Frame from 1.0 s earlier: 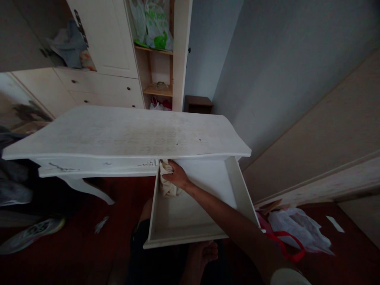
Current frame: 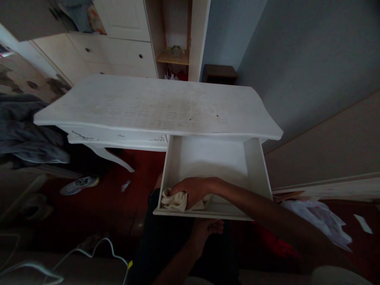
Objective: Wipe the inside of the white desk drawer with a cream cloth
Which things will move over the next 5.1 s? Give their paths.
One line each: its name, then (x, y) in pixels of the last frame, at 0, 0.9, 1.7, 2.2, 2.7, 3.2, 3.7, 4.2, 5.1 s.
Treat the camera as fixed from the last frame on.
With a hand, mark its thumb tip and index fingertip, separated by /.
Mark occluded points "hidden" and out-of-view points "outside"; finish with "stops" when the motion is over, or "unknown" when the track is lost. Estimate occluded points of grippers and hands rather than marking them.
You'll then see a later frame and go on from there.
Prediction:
cream cloth: (178, 200) (236, 198) (234, 158) (239, 156) (226, 159) (180, 156) (179, 188) (180, 197) (180, 157)
right hand: (184, 210)/(172, 205) (247, 204)/(225, 185) (238, 152)/(237, 143) (233, 148)/(236, 147) (220, 148)/(224, 144) (171, 153)/(175, 141) (174, 194)/(170, 181) (185, 202)/(177, 202) (182, 163)/(175, 142)

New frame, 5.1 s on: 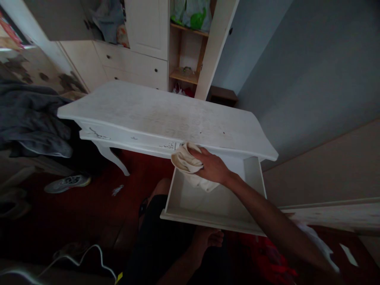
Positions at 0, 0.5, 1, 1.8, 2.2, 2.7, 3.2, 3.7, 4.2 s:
cream cloth: (189, 165) (167, 209) (217, 212) (244, 169) (230, 164) (215, 164) (184, 158) (186, 189) (205, 201)
right hand: (192, 171)/(186, 150) (172, 218)/(159, 201) (221, 226)/(217, 204) (249, 175)/(242, 161) (237, 166)/(235, 158) (218, 164)/(219, 157) (183, 160)/(183, 152) (181, 198)/(178, 199) (203, 210)/(200, 212)

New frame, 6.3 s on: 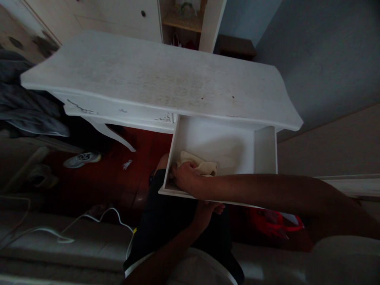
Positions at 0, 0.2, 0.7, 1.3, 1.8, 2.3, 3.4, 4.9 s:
cream cloth: (195, 165) (199, 165) (194, 165) (194, 164) (202, 167) (195, 164) (194, 163) (242, 159)
right hand: (180, 178)/(180, 180) (187, 179)/(184, 178) (181, 180)/(178, 182) (182, 179)/(180, 180) (198, 172)/(190, 169) (181, 181)/(179, 182) (180, 180)/(180, 183) (237, 154)/(220, 141)

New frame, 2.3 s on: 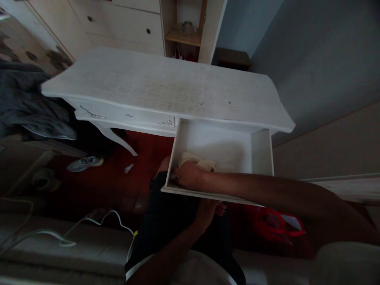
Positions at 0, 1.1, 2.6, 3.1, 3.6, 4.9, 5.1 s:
cream cloth: (195, 165) (194, 164) (239, 158) (262, 75) (229, 93) (236, 99) (236, 99)
right hand: (182, 180)/(180, 182) (181, 179)/(181, 183) (234, 153)/(218, 142) (268, 71)/(273, 40) (233, 106)/(224, 92) (266, 100)/(267, 98) (265, 101)/(266, 101)

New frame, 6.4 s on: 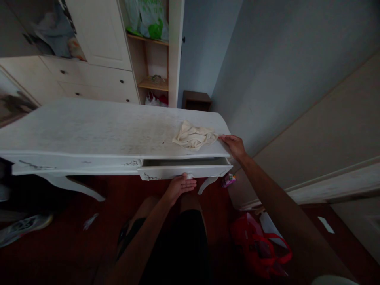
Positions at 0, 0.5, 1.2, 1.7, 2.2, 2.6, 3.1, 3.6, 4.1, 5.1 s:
cream cloth: (194, 136) (194, 136) (192, 136) (178, 145) (154, 173) (172, 175) (189, 178) (192, 171) (160, 174) (194, 175)
left hand: (188, 172)/(192, 179) (187, 160)/(190, 167) (162, 153)/(161, 158) (138, 132)/(138, 135) stops
right hand: (221, 136)/(220, 138) (225, 134)/(222, 138) (205, 133)/(209, 125) (180, 156)/(175, 141) (156, 180)/(148, 174) (171, 181)/(167, 174) (192, 181)/(187, 176) (199, 170)/(202, 161) (164, 177)/(160, 163) (196, 180)/(191, 171)

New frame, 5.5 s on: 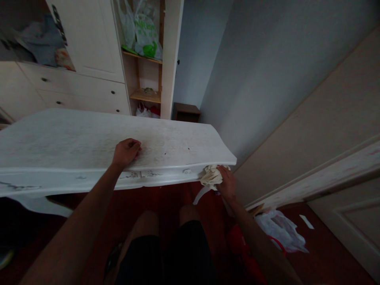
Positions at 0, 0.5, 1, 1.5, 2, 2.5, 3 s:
cream cloth: (211, 177) (169, 185) (144, 192) (153, 196) (186, 189) (218, 171) (177, 146)
right hand: (216, 178)/(216, 168) (176, 185)/(178, 171) (144, 193)/(139, 178) (158, 195)/(152, 183) (191, 190)/(188, 178) (224, 169)/(225, 159) (181, 149)/(177, 138)

